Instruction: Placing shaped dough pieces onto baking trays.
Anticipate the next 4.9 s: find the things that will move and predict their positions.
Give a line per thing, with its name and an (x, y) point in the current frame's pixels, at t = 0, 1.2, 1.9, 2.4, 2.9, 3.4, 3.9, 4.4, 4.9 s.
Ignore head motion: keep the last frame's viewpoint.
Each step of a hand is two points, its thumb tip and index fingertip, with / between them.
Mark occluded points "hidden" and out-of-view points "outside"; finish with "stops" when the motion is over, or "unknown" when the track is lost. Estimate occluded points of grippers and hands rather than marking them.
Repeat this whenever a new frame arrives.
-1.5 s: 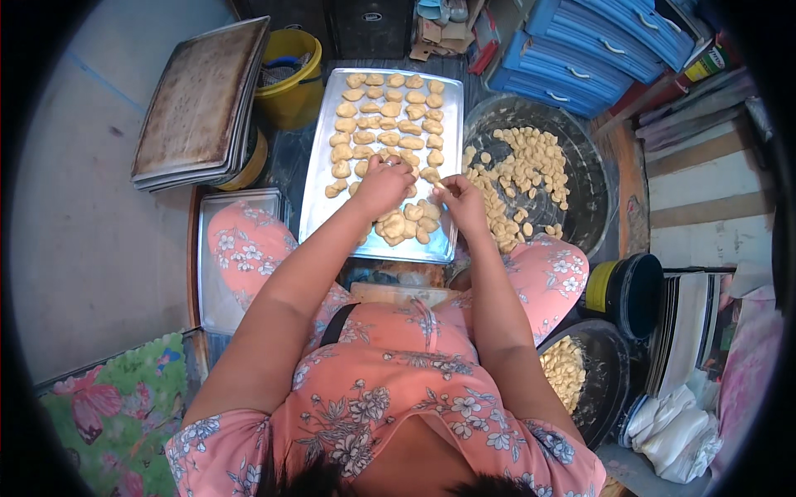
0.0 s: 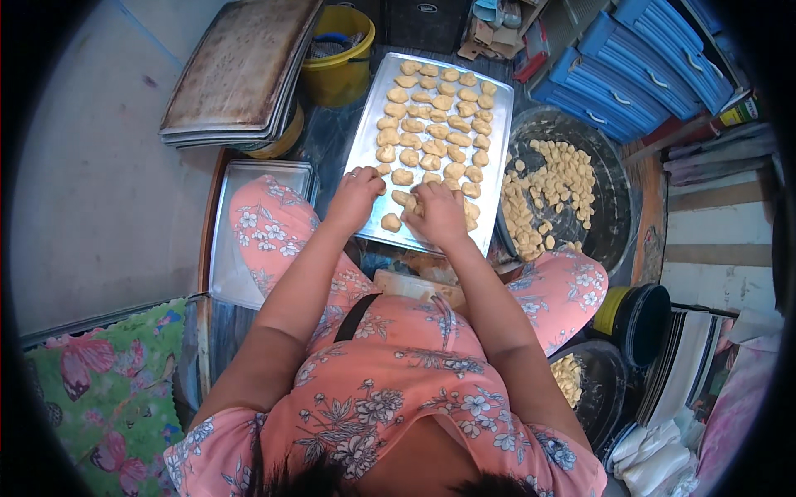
small handful of dough pieces: (425, 211) (425, 211) (425, 211) (425, 211) (433, 230) (416, 240) (446, 233) (473, 217) (483, 213)
left hand: (377, 190)/(386, 181) (406, 195)/(410, 183) (419, 199)/(427, 193) (412, 194)/(408, 186) (385, 221)/(379, 209) (391, 213)/(393, 193) (414, 226)/(424, 213) (447, 257)/(450, 246) (449, 249)/(453, 243)
right hand: (410, 208)/(416, 193) (463, 194)/(469, 191) (459, 211)/(458, 201) (471, 215)/(479, 207) (423, 241)/(435, 216) (416, 249)/(412, 231) (442, 235)/(448, 222) (470, 218)/(478, 208) (480, 215)/(489, 205)

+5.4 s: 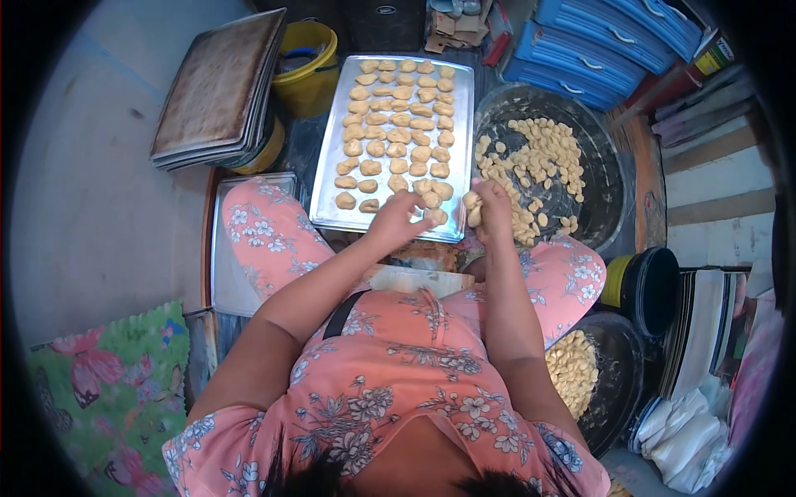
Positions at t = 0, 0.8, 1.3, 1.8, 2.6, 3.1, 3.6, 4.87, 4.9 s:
small handful of dough pieces: (473, 207) (446, 210) (446, 212) (430, 199) (460, 190) (463, 176) (466, 154) hidden hidden
left hand: (427, 217)/(422, 207) (421, 214)/(419, 205) (395, 193)/(395, 180) (389, 188)/(389, 182) (401, 201)/(398, 191) (402, 200)/(401, 189) (404, 206)/(403, 193) (415, 176)/(402, 137) (405, 175)/(395, 135)
right hand: (478, 181)/(475, 178) (436, 211)/(443, 199) (435, 210)/(438, 202) (426, 195)/(422, 187) (443, 186)/(450, 167) (450, 175)/(454, 157) (454, 139)/(458, 126) (536, 155)/(495, 137) (549, 158)/(504, 138)

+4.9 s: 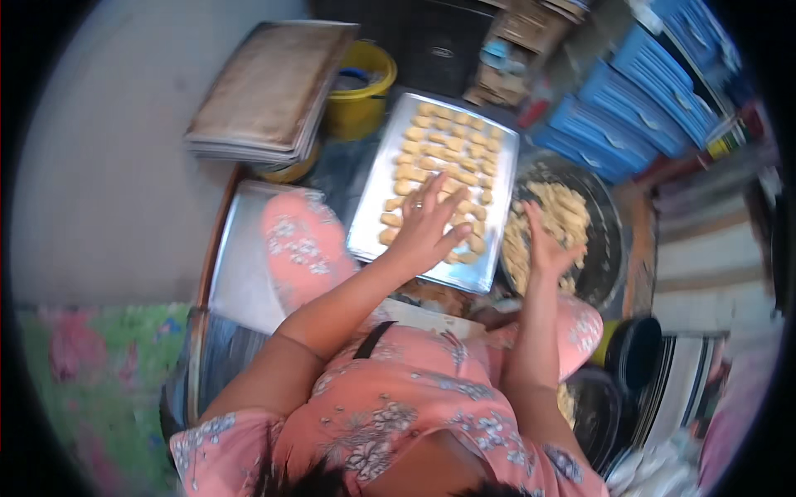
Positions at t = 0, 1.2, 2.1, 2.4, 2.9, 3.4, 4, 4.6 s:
shiny metal baking tray: (246, 263) (264, 260) (181, 333) (114, 381) (192, 198) (436, 174) (440, 192) (437, 187)
left hand: (463, 228)/(461, 189) (284, 326)/(285, 328) (158, 363)/(160, 367) (116, 478)/(105, 463) (151, 364)/(143, 322) (260, 188)/(295, 196) (369, 193)/(365, 179) (355, 181)/(353, 167)
right hand: (576, 235)/(540, 207) (254, 266)/(245, 260) (256, 264)/(248, 256) (252, 267)/(241, 260) (324, 181)/(280, 168) (530, 172)/(504, 161) (492, 197)/(516, 184) (488, 184)/(525, 168)

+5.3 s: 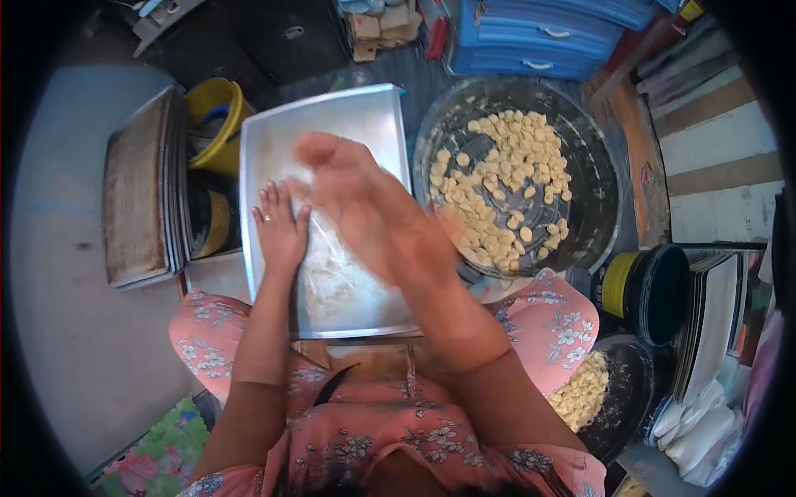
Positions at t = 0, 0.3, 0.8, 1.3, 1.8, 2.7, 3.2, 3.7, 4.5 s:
heap of dough pieces: (479, 224) (479, 224) (479, 224) (462, 215) (463, 200) (316, 194) (330, 208) stops
left hand: (297, 209)/(272, 185) (295, 209)/(272, 184) (376, 167)/(358, 133) (457, 200)/(455, 164) (451, 200)/(458, 187) (284, 204)/(281, 178) (274, 149)/(272, 136) (288, 132)/(292, 110) (301, 144)/(306, 116)
right hand: (314, 211)/(290, 174) (627, 348)/(663, 459) (517, 142)/(508, 145) (454, 229)/(495, 221) (454, 210)/(475, 194) (331, 211)/(331, 167) (302, 189)/(302, 154) (309, 128)/(316, 115) (339, 132)/(344, 117)

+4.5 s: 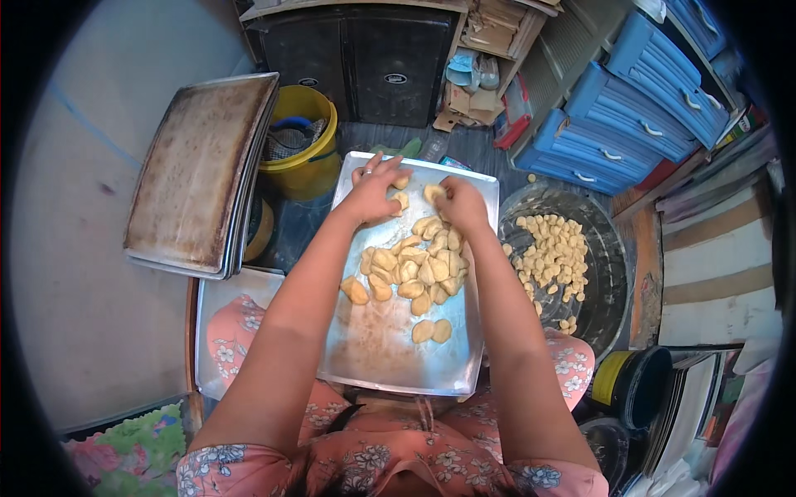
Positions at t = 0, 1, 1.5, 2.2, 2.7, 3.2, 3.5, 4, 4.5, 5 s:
oval dough piece: (434, 194) (458, 185) (465, 184) stops
left hand: (396, 199)/(406, 176) (418, 185)/(422, 162) (391, 188)/(391, 166) (371, 185)/(368, 162) (377, 198)/(372, 182) (407, 208)/(410, 187) (424, 209)/(430, 191) (428, 209)/(433, 195) (431, 207)/(443, 190) (390, 257)/(394, 243)
right hand: (432, 201)/(436, 189) (450, 194)/(454, 175) (423, 224)/(432, 195) (387, 205)/(391, 191) (411, 222)/(409, 210) (443, 239)/(444, 226) (446, 207)/(450, 196) (459, 211)/(468, 202) (457, 185)/(462, 177) (456, 251)/(457, 239)

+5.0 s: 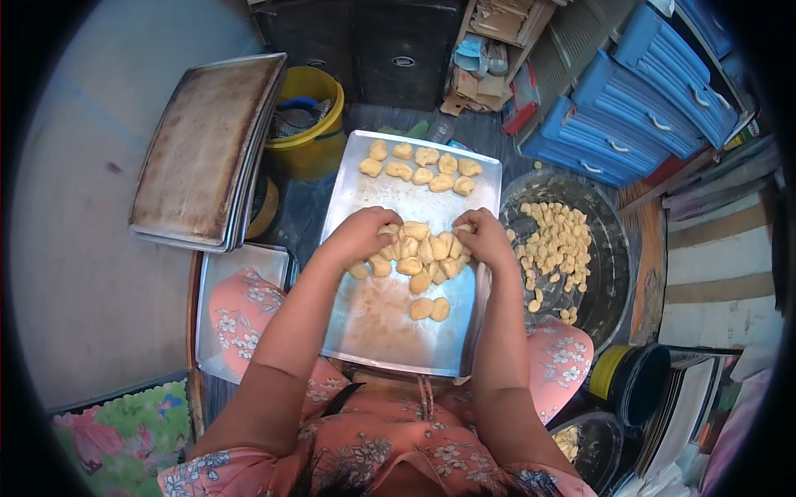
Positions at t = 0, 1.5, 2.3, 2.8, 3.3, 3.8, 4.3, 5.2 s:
left hand: (392, 234)/(396, 221) (389, 188)/(397, 174) (421, 202)/(425, 191) (400, 220)/(403, 204) (367, 256)/(370, 238) (364, 199)/(364, 186) (379, 202)/(384, 189) (408, 215)/(417, 205)
right hand: (457, 232)/(460, 221) (401, 210)/(404, 200) (425, 228)/(433, 217) (461, 222)/(464, 216) (411, 206)/(419, 194) (411, 222)/(421, 212) (419, 215)/(422, 202) (433, 244)/(443, 232)

